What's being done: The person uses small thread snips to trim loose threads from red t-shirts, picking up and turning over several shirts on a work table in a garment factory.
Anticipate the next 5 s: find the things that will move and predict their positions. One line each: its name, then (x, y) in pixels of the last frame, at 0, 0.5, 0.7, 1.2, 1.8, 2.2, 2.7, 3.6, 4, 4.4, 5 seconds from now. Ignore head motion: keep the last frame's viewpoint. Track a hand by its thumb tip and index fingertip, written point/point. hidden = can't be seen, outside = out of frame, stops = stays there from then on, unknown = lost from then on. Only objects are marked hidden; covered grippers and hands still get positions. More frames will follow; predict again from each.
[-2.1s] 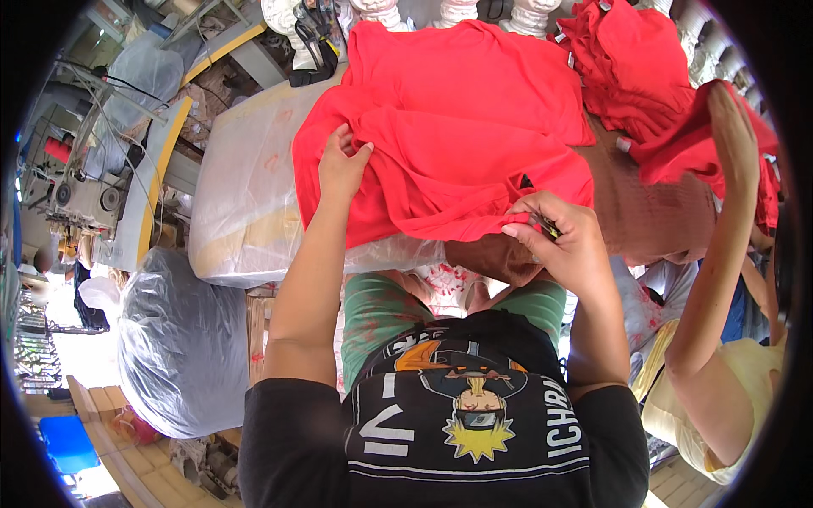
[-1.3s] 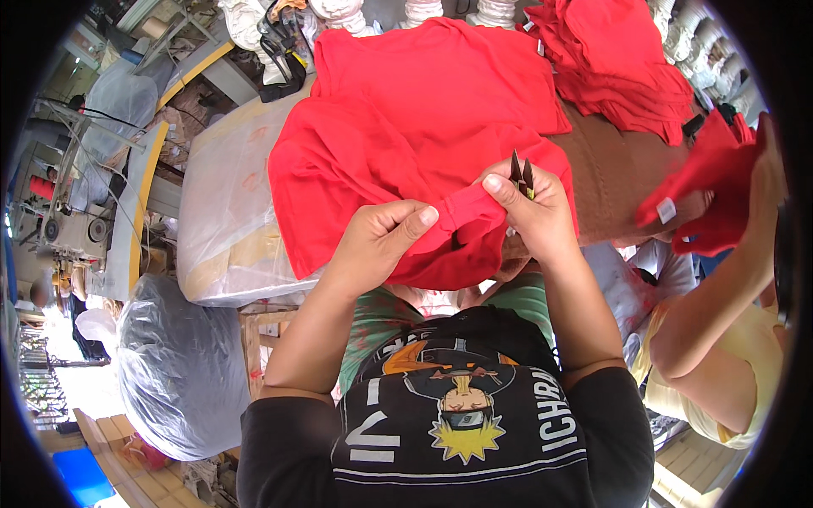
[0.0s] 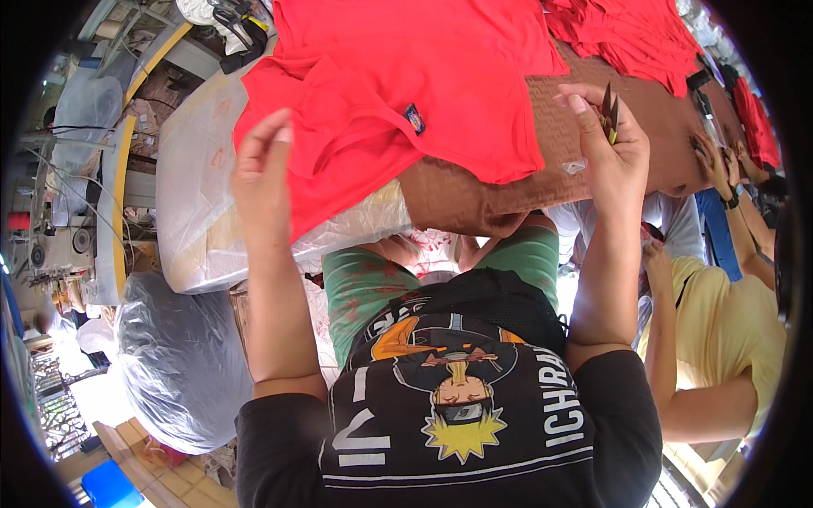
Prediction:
red t-shirt with dark logo patch: (375, 127) (375, 127) (385, 118) (366, 120) (353, 127) (320, 139) (326, 136) (163, 170) (178, 224) (377, 130) (367, 133)
yellow-handled thread snips with white strap: (610, 117) (556, 144) (545, 136) (546, 174) (613, 136) (486, 138) (470, 132) (384, 80) (457, 175) (614, 102) (567, 123)
left hand: (285, 130)/(285, 114) (456, 190)/(452, 175) (468, 189)/(461, 170) (357, 145)/(363, 113) (218, 146)/(236, 123) (168, 152)/(178, 131) (284, 151)/(266, 150) unknown
right hand: (574, 99)/(564, 89) (538, 150)/(550, 149) (527, 141)/(536, 138) (507, 177)/(491, 159) (590, 143)/(572, 119) (472, 147)/(464, 130) (449, 139)/(448, 119) (365, 96)/(366, 77) (393, 200)/(397, 180) (586, 86)/(584, 80) (531, 119)/(530, 115)

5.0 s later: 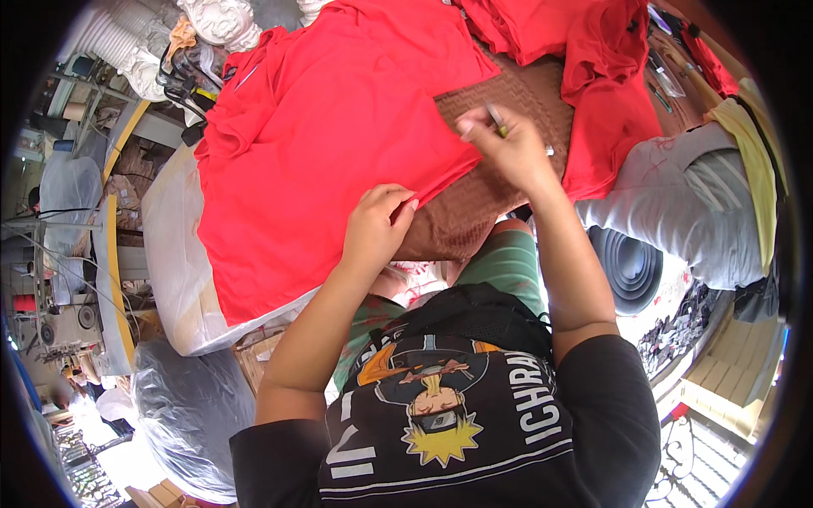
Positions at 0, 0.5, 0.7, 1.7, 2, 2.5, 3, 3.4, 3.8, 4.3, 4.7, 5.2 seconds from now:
red t-shirt with dark logo patch: (324, 178) (305, 165) (303, 164) (296, 166) (295, 169) (293, 171) (295, 170) (296, 167) (293, 169) (292, 169) stops
yellow-handled thread snips with white strap: (498, 122) (430, 155) (435, 160) (440, 163) (435, 169) (414, 186) (416, 185) (418, 186) (419, 189) (415, 189) (405, 195) (461, 133)
left hand: (412, 205)/(410, 190) (287, 191)/(289, 181) (306, 201)/(305, 187) (388, 183)/(382, 175) (379, 184)/(376, 183) (389, 196)/(385, 195) (381, 191)/(383, 185) (393, 197)/(389, 193) (389, 198)/(391, 201) (391, 198)/(392, 200) (390, 198)/(391, 200) (381, 215)/(380, 203)
right hand: (461, 129)/(462, 125) (424, 163)/(425, 144) (428, 167)/(431, 150) (430, 167)/(436, 156) (431, 178)/(435, 163) (408, 198)/(403, 177) (406, 196)/(408, 185) (408, 198)/(412, 186) (413, 201)/(416, 187) (414, 199)/(416, 190) (410, 203)/(409, 193) (456, 153)/(450, 132)

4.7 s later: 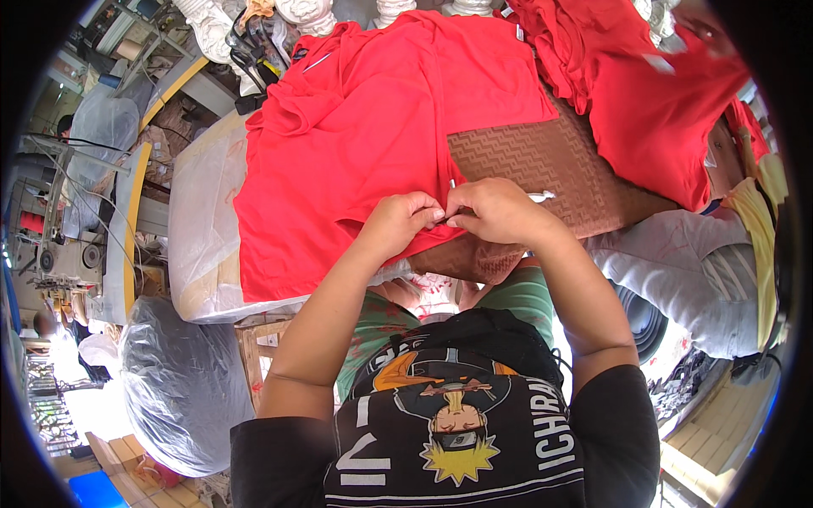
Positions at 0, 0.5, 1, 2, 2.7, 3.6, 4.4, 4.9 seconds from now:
yellow-handled thread snips with white strap: (455, 215) (524, 169) (465, 198) (468, 199) (460, 200) (465, 196) (508, 177) (551, 182)
left hand: (439, 214)/(438, 216) (436, 228)/(435, 216) (427, 199)/(430, 185) (520, 325)/(553, 295) (547, 321)/(581, 286) (537, 482)/(604, 440) (407, 190)/(410, 187) (414, 217)/(419, 184)
right hand: (458, 223)/(458, 213) (517, 186)/(513, 165) (454, 206)/(457, 188) (460, 203)/(460, 191) (459, 200)/(458, 188) (458, 201)/(457, 189) (484, 180)/(484, 189) (519, 175)/(516, 157)

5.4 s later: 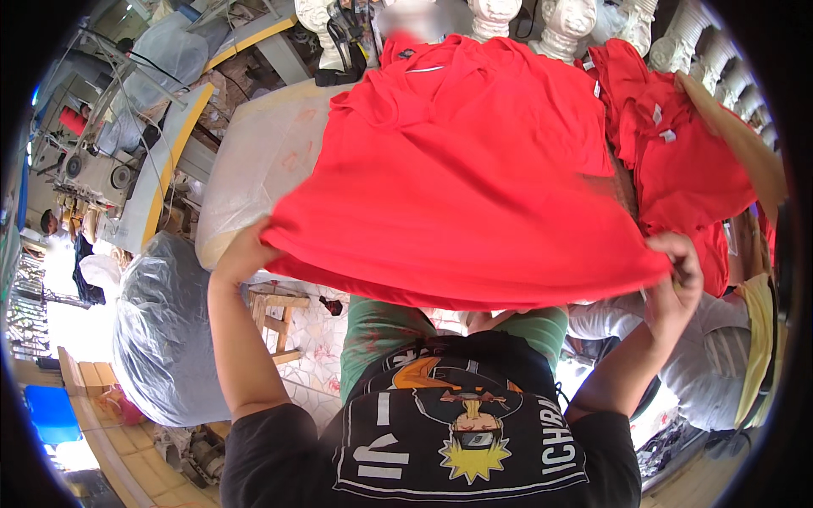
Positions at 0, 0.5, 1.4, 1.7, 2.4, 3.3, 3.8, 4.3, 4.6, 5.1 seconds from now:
red t-shirt with dark logo patch: (445, 197) (435, 174) (439, 194) (439, 194) (443, 210) (446, 207) (456, 219) (439, 219) (443, 213) (446, 228)
yellow-handled thread snips with white strap: (577, 237) (551, 240) (510, 242) (507, 258) (555, 138) hidden hidden hidden (557, 220) (552, 215)
left hand: (281, 232)/(282, 210) (406, 81)/(407, 86) (433, 235)/(422, 211) (476, 278)/(461, 235) (369, 169)/(365, 143) (478, 239)/(480, 215) (410, 327)/(437, 294) (513, 201)/(521, 177) (513, 193)/(522, 173) (484, 210)/(487, 213)
right hand: (653, 261)/(657, 245) (534, 238)/(531, 207) (480, 247)/(478, 237) (480, 256)/(473, 241) (552, 147)/(559, 132) (668, 445)/(682, 437) unknown

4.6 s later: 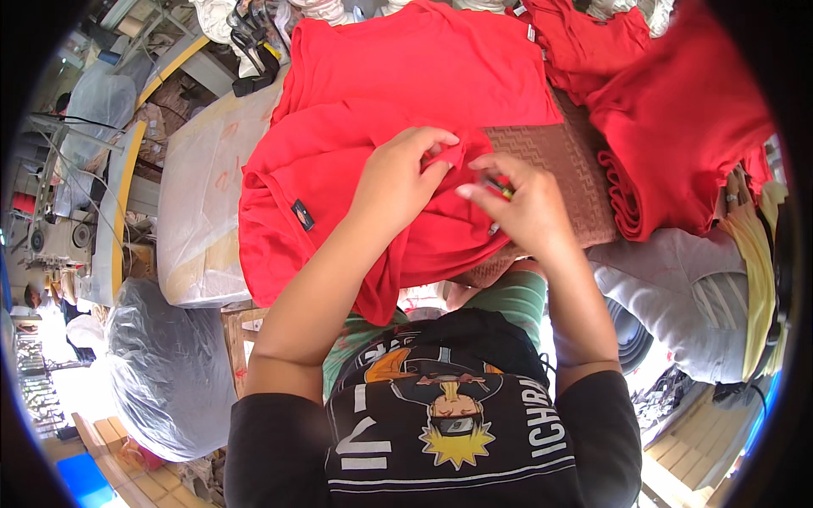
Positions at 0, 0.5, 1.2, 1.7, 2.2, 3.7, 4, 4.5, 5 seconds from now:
red t-shirt with dark logo patch: (368, 203) (363, 224) (349, 226) (349, 229) (344, 226) (388, 194) (370, 207) (378, 194) (366, 198)
yellow-handled thread snips with white strap: (498, 187) (486, 185) (476, 199) (479, 200) (516, 195) (565, 176) (548, 208) (556, 194) (539, 190)
left hand: (443, 165)/(451, 140) (401, 196)/(410, 197) (415, 214)/(416, 197) (426, 210)/(426, 179) (435, 217)/(439, 189) (380, 219)/(374, 196) (260, 11)/(237, 3) (409, 248)/(410, 229) (237, 86)/(254, 79)
right hand: (467, 190)/(481, 166) (452, 194)/(445, 200) (452, 216)/(464, 179) (443, 201)/(441, 185) (468, 191)/(476, 176) (533, 177)/(551, 144) (535, 231)/(543, 182) (537, 212)/(548, 184) (507, 194)/(507, 188)

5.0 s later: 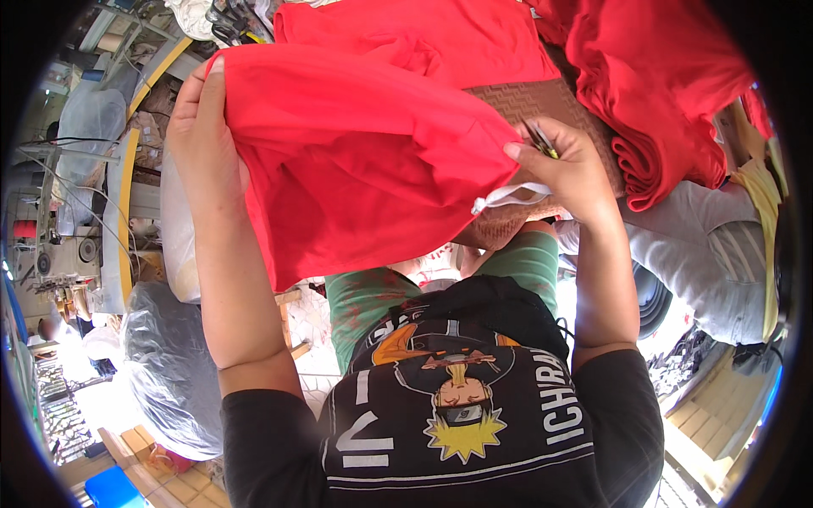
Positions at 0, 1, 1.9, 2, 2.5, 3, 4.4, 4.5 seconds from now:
red t-shirt with dark logo patch: (362, 159) (390, 157) (379, 171) (379, 174) (383, 166) (353, 271) (345, 158) (337, 165)
yellow-handled thread snips with white strap: (541, 140) (599, 129) (542, 143) (516, 139) (527, 142) (707, 265) (503, 32) (507, 25)
left hand: (221, 66)/(237, 58) (306, 121)/(266, 108) (464, 261)/(461, 221) (466, 262)/(469, 220) (380, 187)/(368, 156) (110, 297)/(118, 312) (163, 177)/(174, 162) (154, 181)/(164, 166)
right hand: (509, 146)/(508, 141) (563, 123)/(560, 87) (509, 140)/(505, 117) (495, 143)/(499, 115) (504, 147)/(509, 135) (680, 279)/(663, 247) (472, 36)/(492, 43) (468, 33)/(501, 47)

